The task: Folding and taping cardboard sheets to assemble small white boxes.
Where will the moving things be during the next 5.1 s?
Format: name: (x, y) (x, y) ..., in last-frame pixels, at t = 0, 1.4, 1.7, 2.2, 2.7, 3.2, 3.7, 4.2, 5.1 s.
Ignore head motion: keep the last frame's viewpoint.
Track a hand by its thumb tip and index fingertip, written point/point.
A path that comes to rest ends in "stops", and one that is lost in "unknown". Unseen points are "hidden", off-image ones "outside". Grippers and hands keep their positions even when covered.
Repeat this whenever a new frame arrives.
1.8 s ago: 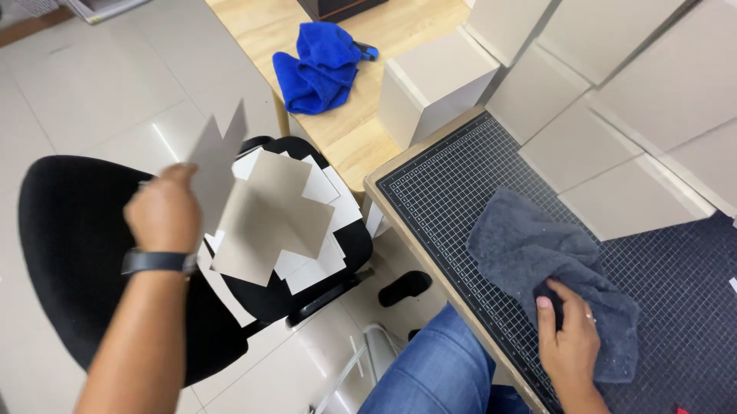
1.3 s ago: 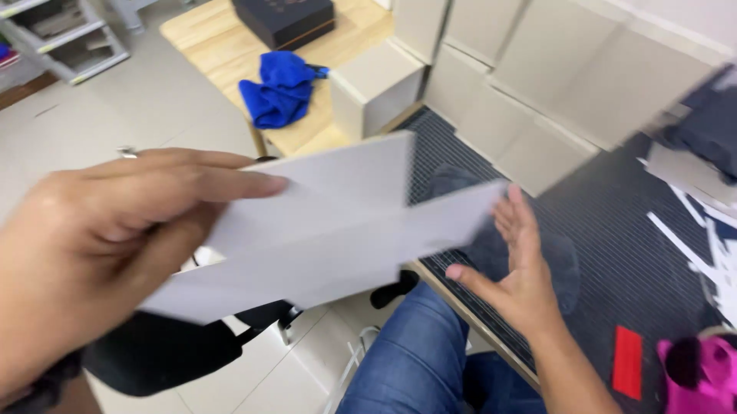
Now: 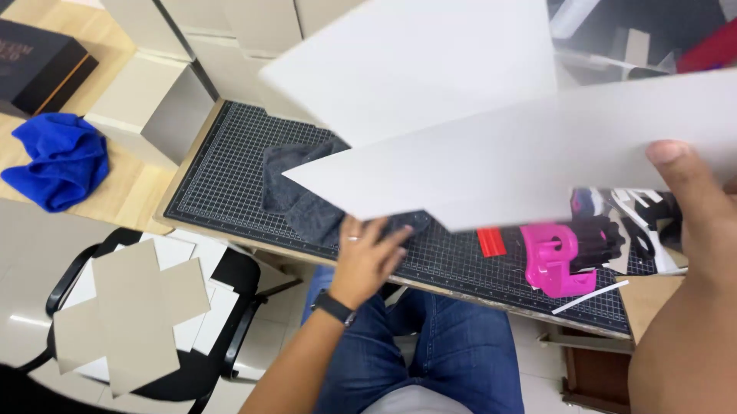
beige and white cardboard box blank: (472, 132) (424, 192) (436, 199) (426, 203) (425, 202) (422, 201) (430, 192) (434, 189) (446, 192)
dark gray towel: (322, 198) (256, 156) stops
thin dark glue brush: hidden (722, 254) (722, 254) (722, 254) (722, 254) (722, 254) outside outside outside
left hand: (404, 250)/(409, 229) (367, 217)/(362, 187) (446, 178)/(458, 121) (457, 205)/(477, 195) (450, 240)/(484, 211) (442, 243)/(477, 206) (447, 237)/(464, 207) (449, 225)/(466, 200) (477, 156)/(439, 152)
right hand: (661, 142)/(688, 121) (470, 244)/(475, 234) (470, 243)/(471, 231) (458, 245)/(469, 225) (450, 265)/(485, 232) (707, 296)/(734, 263) outside outside outside

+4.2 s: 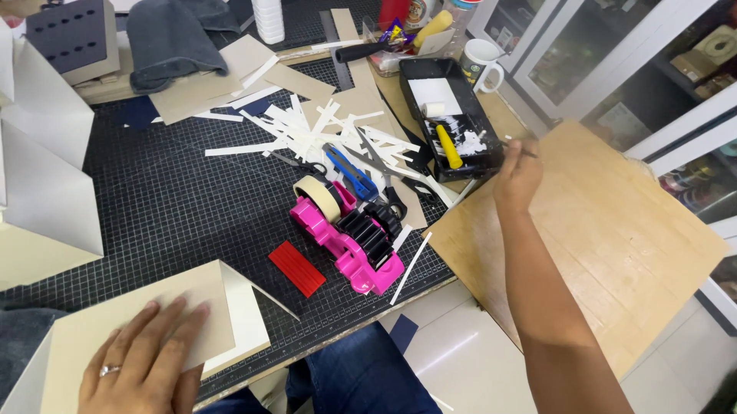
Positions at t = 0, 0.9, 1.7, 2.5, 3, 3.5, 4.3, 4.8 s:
thin dark glue brush: (516, 147) (531, 153) (321, 260) (329, 256) (324, 256) (354, 247) (355, 271) (384, 275)
left hand: (196, 349)/(201, 306) (163, 268)/(114, 289) (161, 255)/(113, 272) (163, 252)/(116, 268) (162, 254)/(114, 270) (159, 255)/(114, 271) (156, 257)/(111, 279) (154, 259)/(110, 281)
right hand: (519, 142)/(510, 146) (529, 140)/(516, 148) (313, 252)/(306, 253) (324, 247)/(321, 248) (324, 245)/(314, 249) (356, 232)/(343, 247) (352, 261)/(338, 268) (386, 263)/(369, 279)

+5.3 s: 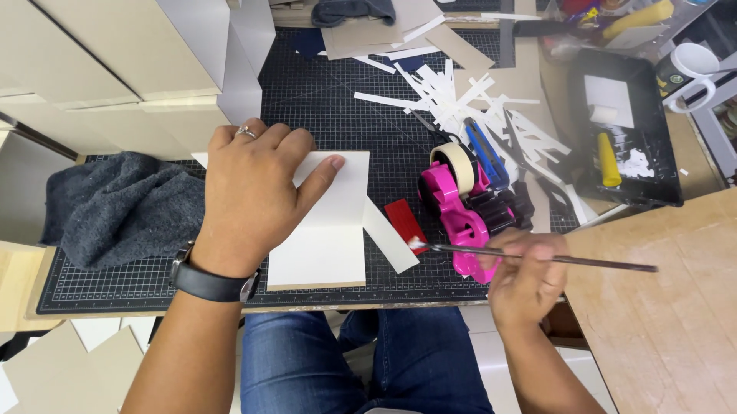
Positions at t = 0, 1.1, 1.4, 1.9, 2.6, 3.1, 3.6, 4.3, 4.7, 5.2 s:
thin dark glue brush: (534, 255) (491, 228) (477, 216) (469, 203) (469, 197) (484, 208) (680, 242) (642, 211) stops
left hand: (340, 159)/(300, 166) (339, 159)/(304, 159) (340, 157)/(304, 161) (338, 159)/(304, 160) (339, 159)/(304, 163) (341, 157)/(305, 160) (341, 159)/(306, 162) (325, 179)/(320, 138) (324, 176)/(324, 143) (338, 178)/(327, 131)
right hand: (542, 248)/(515, 250) (496, 217)/(475, 221) (480, 208)/(460, 211) (477, 194)/(458, 197) (474, 186)/(454, 193) (498, 195)/(476, 202) (679, 219)/(655, 220) outside (399, 289)/(405, 218) (375, 300)/(379, 232)

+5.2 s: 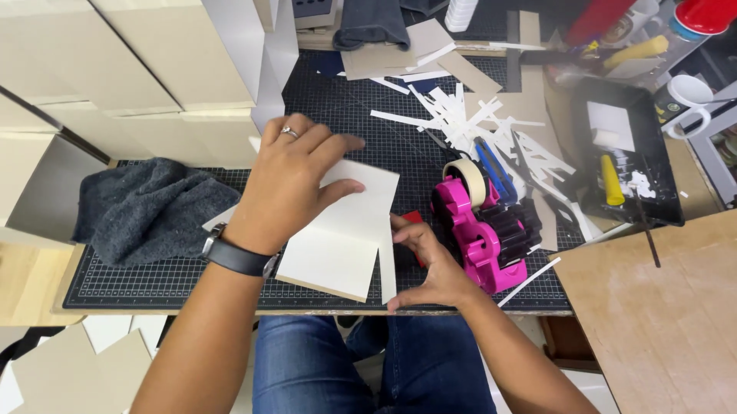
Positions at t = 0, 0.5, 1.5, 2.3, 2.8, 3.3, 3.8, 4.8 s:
beige and white cardboard box blank: (334, 230) (329, 225) (323, 222) (320, 224) (325, 224) (326, 221) (322, 205) (332, 227)
left hand: (363, 188)/(356, 145) (369, 251)/(384, 225) (340, 305)/(382, 294) (202, 240)/(201, 238) (200, 256)/(154, 235) (356, 296)/(401, 239) (393, 257)/(438, 197) (174, 164)/(142, 151)
right hand: (392, 307)/(397, 242) (377, 312)/(395, 250) (376, 304)/(391, 248) stops

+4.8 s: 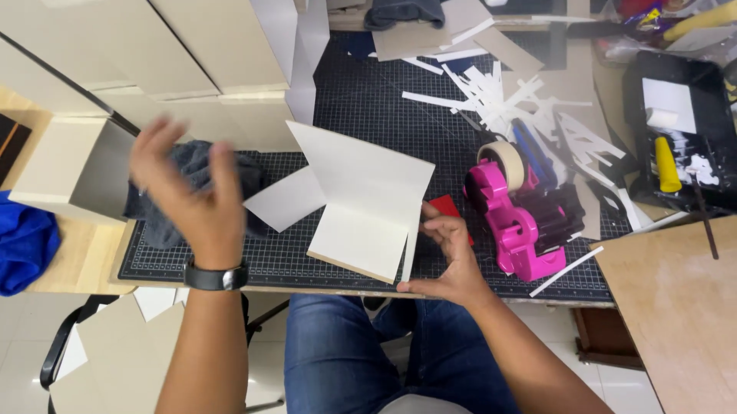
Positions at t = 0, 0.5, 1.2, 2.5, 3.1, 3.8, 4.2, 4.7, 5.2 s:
beige and white cardboard box blank: (363, 207) (374, 226) (358, 207) (358, 212) (361, 212) (364, 211) (363, 212) (367, 214) (369, 216)
left hand: (215, 142)/(187, 128) (390, 199)/(419, 176) (386, 245)/(420, 204) (385, 262)/(421, 210) (408, 276)/(422, 214) (405, 267)/(417, 233) (411, 265)/(411, 253) stops
right hand: (401, 288)/(428, 228) (402, 283)/(432, 216) (401, 279)/(430, 213) (400, 280)/(424, 226) (405, 275)/(423, 227) (402, 279)/(425, 228) (400, 279)/(425, 229) (569, 215)/(581, 205) (575, 190)/(558, 195)

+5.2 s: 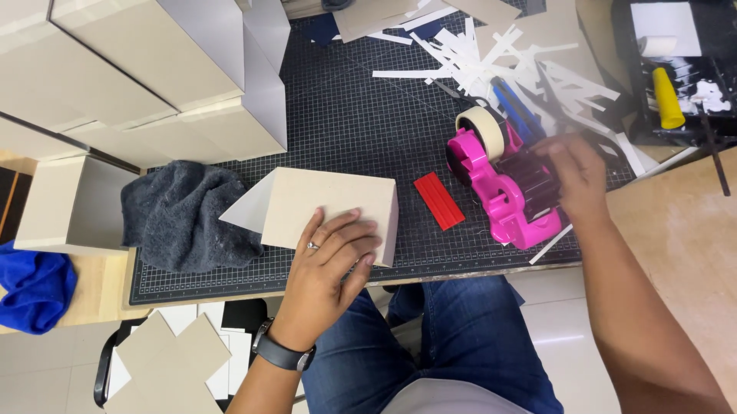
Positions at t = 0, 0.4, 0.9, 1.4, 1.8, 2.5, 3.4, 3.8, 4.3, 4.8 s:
small piece of masking tape: hidden (533, 192) (534, 194) (398, 246) (384, 244) (385, 245) (381, 246) stops
left hand: (371, 258)/(381, 245) (370, 257)/(378, 243) (363, 251)/(379, 240) (362, 242)/(370, 237) (369, 241)/(370, 227) (377, 248)/(384, 234) (366, 258)/(380, 231) (367, 257)/(380, 233) (369, 257)/(378, 233) (376, 265)/(374, 230)
right hand: (554, 145)/(539, 154) (522, 143)/(536, 169) (532, 180)/(544, 187) (416, 248)/(406, 243) (401, 247)/(392, 242) (396, 248)/(390, 245) (383, 244)/(393, 255) (387, 232)/(404, 233) (387, 255)/(410, 232) (413, 212)/(423, 218)

